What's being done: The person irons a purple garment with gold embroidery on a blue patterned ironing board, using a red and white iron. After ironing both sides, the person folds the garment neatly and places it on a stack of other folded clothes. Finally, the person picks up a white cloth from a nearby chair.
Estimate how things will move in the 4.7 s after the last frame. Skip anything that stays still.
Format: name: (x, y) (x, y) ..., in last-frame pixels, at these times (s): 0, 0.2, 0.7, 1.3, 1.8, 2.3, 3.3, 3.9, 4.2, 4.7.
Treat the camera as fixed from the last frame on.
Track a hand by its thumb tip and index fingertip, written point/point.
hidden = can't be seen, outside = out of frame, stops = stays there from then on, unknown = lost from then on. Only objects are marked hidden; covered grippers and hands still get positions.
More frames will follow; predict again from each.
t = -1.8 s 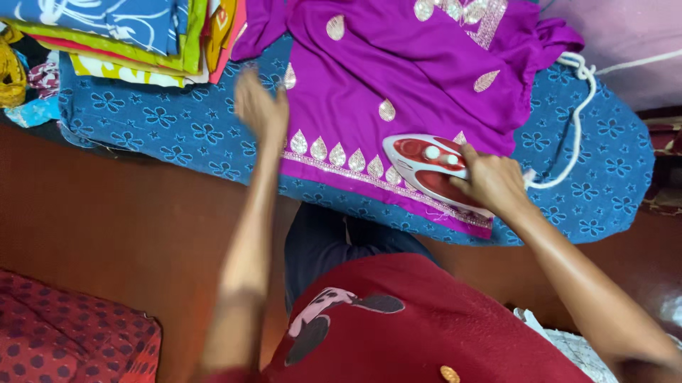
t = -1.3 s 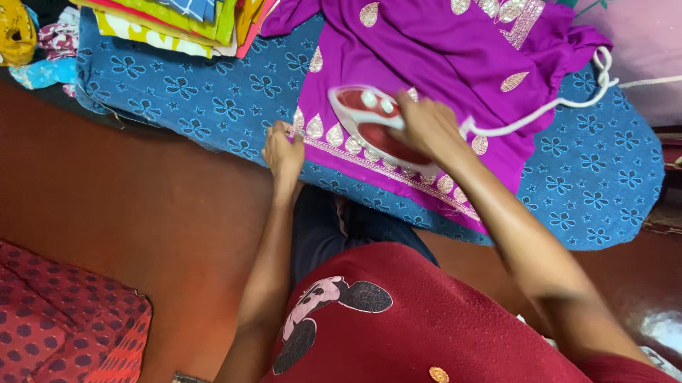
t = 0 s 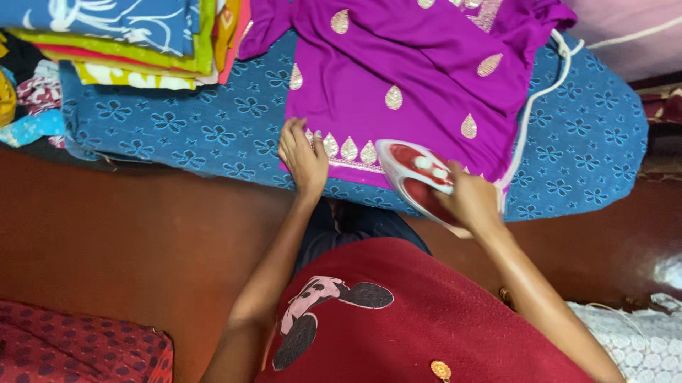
red and white iron: (424, 184) (521, 220) (511, 176) (425, 135) (408, 138) (397, 86) (634, 119) (638, 131) stops
purple garment with gold embroidery: (405, 85) (405, 85) (392, 87) (376, 89) (376, 84) (373, 92) (383, 89) (392, 88) (391, 93) (401, 100)
left hand: (316, 137)/(299, 122) (318, 144)/(281, 126) (263, 161)/(252, 155) (288, 55)/(251, 41) (275, 14)/(264, 10) (264, 16)/(251, 7) (373, 125)/(358, 97) (365, 122)/(367, 109) (349, 181)/(352, 169) (449, 147)/(429, 117)
right hand: (435, 192)/(447, 162) (522, 230)/(547, 210) (503, 181)/(522, 159) (435, 140)/(443, 115) (419, 146)/(435, 130) (403, 94)/(419, 70) (589, 142)/(610, 145) (490, 140)/(513, 132) (460, 121)/(469, 111) (462, 117)/(457, 119)

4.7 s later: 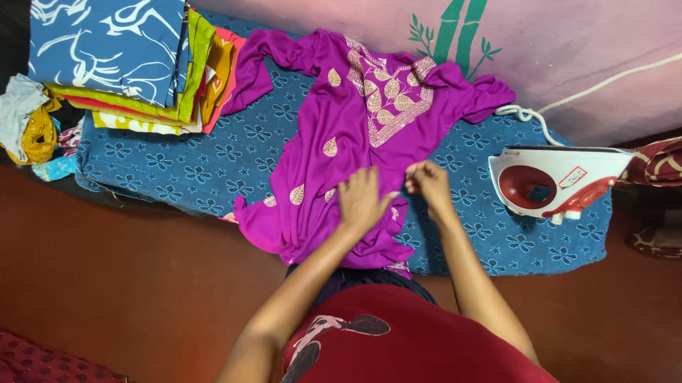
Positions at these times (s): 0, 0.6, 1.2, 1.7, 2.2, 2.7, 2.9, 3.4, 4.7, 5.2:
purple garment with gold embroidery: (357, 154) (332, 176) (318, 177) (315, 164) (330, 188) (376, 283) (375, 332) outside (315, 184) (334, 182)
left hand: (393, 194)/(375, 169) (309, 263)/(307, 260) (359, 191)/(341, 183) (327, 206)/(322, 189) (325, 248)/(329, 231) (327, 308)/(320, 304) (290, 316)/(283, 314) outside (261, 68)/(268, 58) (291, 74)/(287, 69)
right hand: (414, 170)/(409, 171) (398, 144)/(411, 122) (365, 185)/(354, 183) (341, 95)/(343, 68) (365, 166)/(363, 145) (435, 302)/(444, 302) (443, 374)/(440, 381) outside (431, 125)/(438, 129) (429, 119)/(444, 124)

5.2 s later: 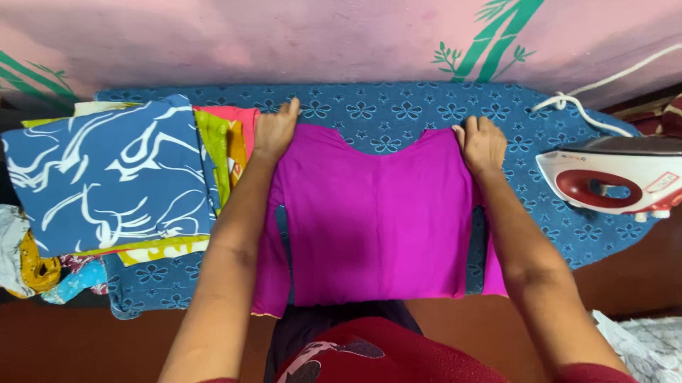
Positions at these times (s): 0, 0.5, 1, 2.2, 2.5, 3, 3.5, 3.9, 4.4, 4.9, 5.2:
red and white iron: (618, 181) (618, 181) (576, 184) (343, 219) (322, 157) (348, 219) (379, 233) (457, 231) (444, 198) (431, 238) (437, 206)
left hand: (297, 112)/(292, 107) (341, 195)/(321, 173) (333, 190)/(315, 169) (284, 186)/(277, 161) (282, 185)/(278, 161) (280, 186)/(277, 164) (280, 182)/(278, 162) (401, 148)/(401, 129) (419, 122)/(417, 120) (316, 193)/(308, 176) (312, 191)/(295, 172)
right hand: (455, 127)/(470, 128) (570, 202)/(616, 205) (588, 195)/(588, 187) (344, 208)/(369, 200) (315, 136)/(340, 132) (349, 207)/(375, 199) (380, 221)/(407, 213) (460, 216)/(491, 219) (447, 187)/(471, 190) (431, 235)/(456, 230) (440, 198)/(467, 194)

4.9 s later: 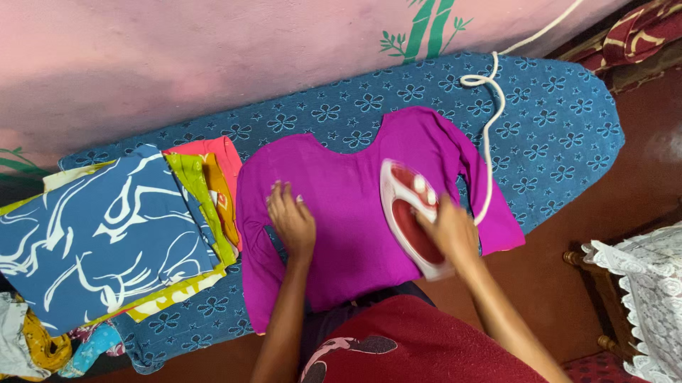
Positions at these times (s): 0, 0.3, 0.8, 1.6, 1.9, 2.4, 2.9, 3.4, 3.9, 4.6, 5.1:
red and white iron: (416, 217) (414, 187) (387, 249) (319, 291) (371, 291) (400, 226) (430, 185) (563, 109) (588, 105) (583, 109) (583, 109)
purple garment with gold embroidery: (357, 213) (357, 213) (357, 213) (357, 213) (357, 213) (357, 213) (357, 213) (357, 213) (357, 213) (371, 207) (375, 166)
left hand: (297, 198)/(286, 184) (294, 197)/(273, 183) (284, 199)/(272, 183) (225, 222)/(238, 196) (271, 212)/(276, 196) (342, 200)/(326, 182) (353, 207)/(330, 186) (364, 205)/(342, 184) (354, 211)/(335, 193) (283, 202)/(271, 209) (245, 91)/(238, 93)
right hand: (415, 214)/(438, 204) (417, 177)/(441, 168) (390, 243)/(408, 222) (331, 283)/(344, 256) (384, 283)/(403, 262) (399, 206)/(425, 192) (424, 167)/(449, 155) (557, 85)/(574, 91) (558, 130)/(580, 116) (456, 158)/(461, 161) (471, 32)/(477, 31)

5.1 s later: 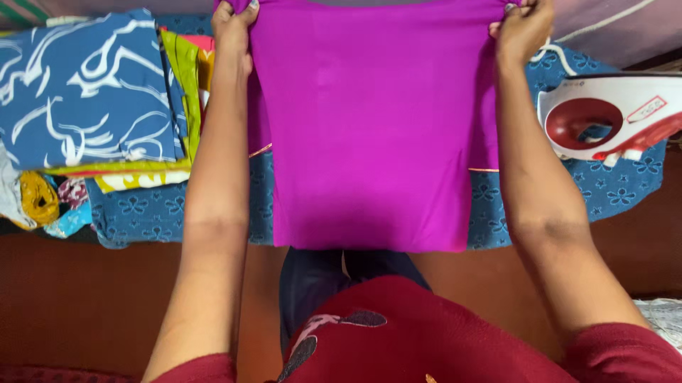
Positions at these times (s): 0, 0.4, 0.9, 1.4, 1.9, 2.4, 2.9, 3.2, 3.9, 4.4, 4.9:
red and white iron: (607, 119) (607, 119) (595, 99) (326, 209) (277, 138) (304, 229) (325, 95) (361, 209) (416, 163) (431, 128) (568, 114)
purple garment with gold embroidery: (371, 122) (367, 129) (362, 123) (362, 126) (350, 125) (360, 127) stops
left hand: (257, 2)/(249, 2) (249, 36)/(235, 43) (271, 202)/(259, 197) (257, 218)/(252, 218) (266, 220)/(254, 210) (272, 209)/(269, 198) (264, 222)/(254, 221) (244, 217)/(235, 210) (345, 147)/(325, 120) (343, 149)/(322, 122) (345, 156)/(326, 128)
right hand: (514, 3)/(520, 2) (527, 98)/(534, 100) (601, 113)/(624, 101) (328, 216)/(347, 189) (271, 125)/(298, 117) (300, 229)/(324, 211) (317, 84)/(341, 66) (358, 208)/(387, 202) (419, 155)/(445, 143) (436, 115)/(466, 102) (587, 118)/(597, 109)

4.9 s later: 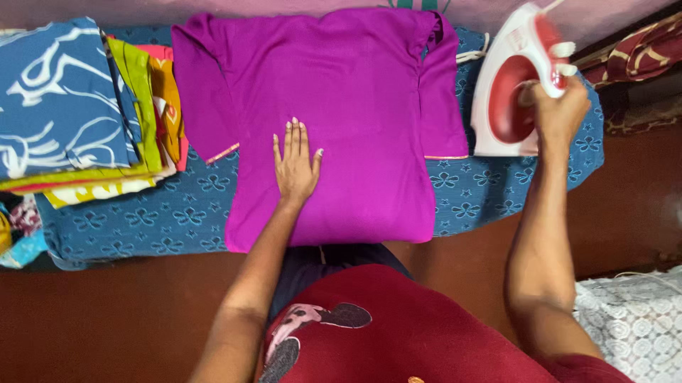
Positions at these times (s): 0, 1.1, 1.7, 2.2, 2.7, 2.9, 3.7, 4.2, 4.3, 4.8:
red and white iron: (520, 87) (553, 102) (553, 102) (553, 102) (530, 83) (409, 150) (284, 149) (284, 153) (286, 121) (376, 215)
left hand: (320, 149)/(299, 124) (253, 136)/(235, 127) (239, 59)/(226, 58) (222, 69)/(204, 66) (241, 179)/(225, 174) (241, 179)/(233, 180) (242, 206)/(232, 201) (235, 210)/(233, 207) (233, 210)/(231, 207) (238, 204)/(230, 201)
right hand: (535, 87)/(543, 78) (473, 94)/(494, 84) (425, 47)/(436, 42) (488, 129)/(507, 116) (528, 110)/(540, 89) (416, 159)/(425, 143) (262, 146)/(281, 128) (261, 145)/(282, 130) (260, 110)/(284, 94) (367, 217)/(396, 203)

